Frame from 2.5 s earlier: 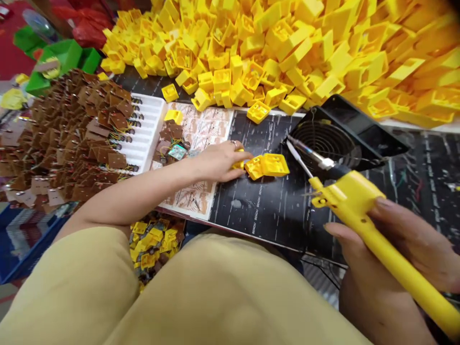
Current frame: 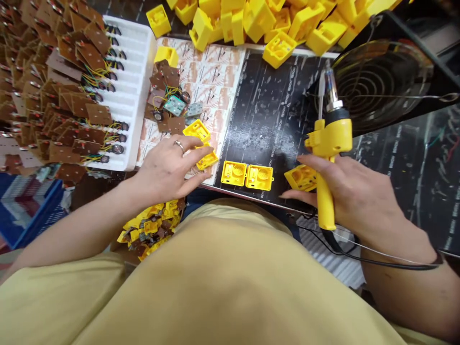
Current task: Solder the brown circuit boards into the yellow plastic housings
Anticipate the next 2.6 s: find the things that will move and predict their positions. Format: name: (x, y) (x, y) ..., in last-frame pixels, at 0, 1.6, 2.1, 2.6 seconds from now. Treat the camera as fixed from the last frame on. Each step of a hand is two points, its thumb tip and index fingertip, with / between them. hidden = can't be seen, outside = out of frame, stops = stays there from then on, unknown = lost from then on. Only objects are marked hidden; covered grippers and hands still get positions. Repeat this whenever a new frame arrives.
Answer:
yellow soldering gun: (329, 139) (320, 159) (306, 148) (292, 136)
yellow plastic housing: (196, 132) (195, 170) (217, 167) (217, 167)
yellow plastic housing: (207, 159) (240, 169) stops
yellow plastic housing: (302, 177) (296, 183) (315, 187) hidden
small wired circuit board: (195, 110) (195, 110) (197, 111) (166, 118)
left hand: (209, 171)/(213, 149) (192, 179)/(198, 157) (203, 112)/(193, 107) (151, 126)/(162, 120)
right hand: (288, 190)/(301, 160) (290, 194)/(293, 168) unknown

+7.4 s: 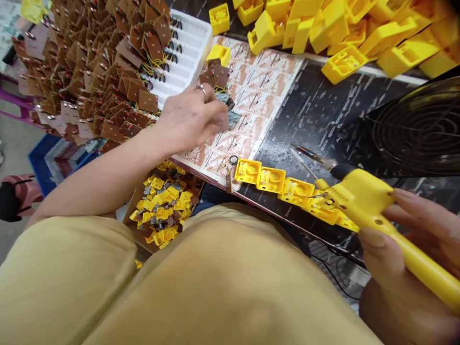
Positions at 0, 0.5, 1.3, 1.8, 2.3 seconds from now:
yellow soldering gun: hidden hidden (325, 115) (401, 108) outside
small wired circuit board: hidden (198, 3) (270, 152) (312, 138) (336, 148)
left hand: (224, 131)/(228, 126) (240, 86)/(243, 67) (271, 136)/(282, 135) (231, 105)/(239, 108) (325, 128)/(322, 142)

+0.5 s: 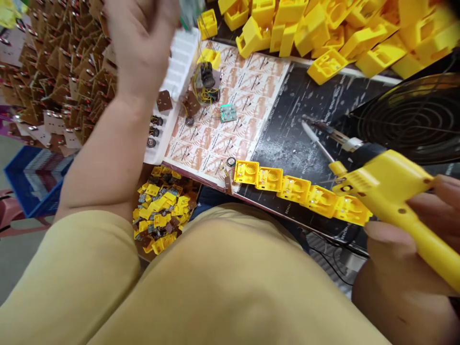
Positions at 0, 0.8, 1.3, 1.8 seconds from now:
yellow soldering gun: hidden (316, 117) (384, 109) outside
small wired circuit board: (189, 12) (267, 154) (306, 139) (329, 147)
left hand: (235, 92)/(235, 73) (266, 138)/(276, 136) (225, 110)/(231, 111) (318, 129)/(315, 141)

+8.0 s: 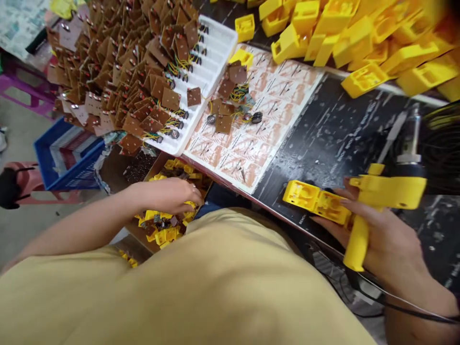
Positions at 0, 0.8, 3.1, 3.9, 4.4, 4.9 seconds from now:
yellow soldering gun: hidden (385, 175) (345, 219) (385, 229) (406, 210) (433, 188)
yellow plastic housing: hidden (342, 202) (360, 208) stops
left hand: (197, 197)/(200, 199) (273, 116)/(266, 117) (278, 169)/(274, 171) (280, 169)/(274, 170) (274, 139)/(269, 141) (277, 155)/(271, 156)

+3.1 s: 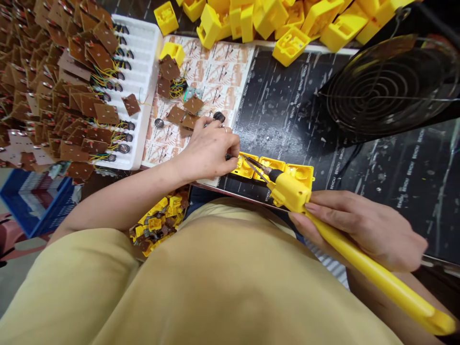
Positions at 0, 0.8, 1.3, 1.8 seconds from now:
yellow soldering gun: (293, 190) (319, 191) (327, 171) (338, 146)
left hand: (233, 158)/(230, 160) (235, 157)/(230, 160) (220, 130)/(218, 133) (226, 146)/(223, 147)
right hand: (294, 210)/(294, 211) (314, 218)/(317, 210) unknown

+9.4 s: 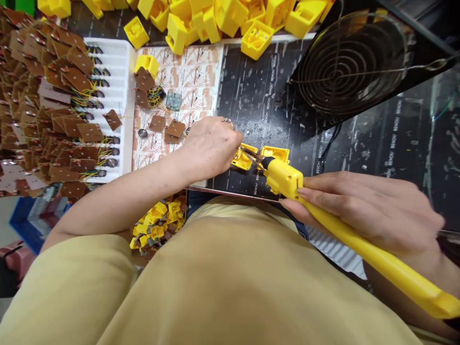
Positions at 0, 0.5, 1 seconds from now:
yellow soldering gun: (285, 178) (307, 160) (328, 142)
left hand: (228, 144)/(226, 148) (232, 148)/(231, 153) (177, 135)/(187, 132)

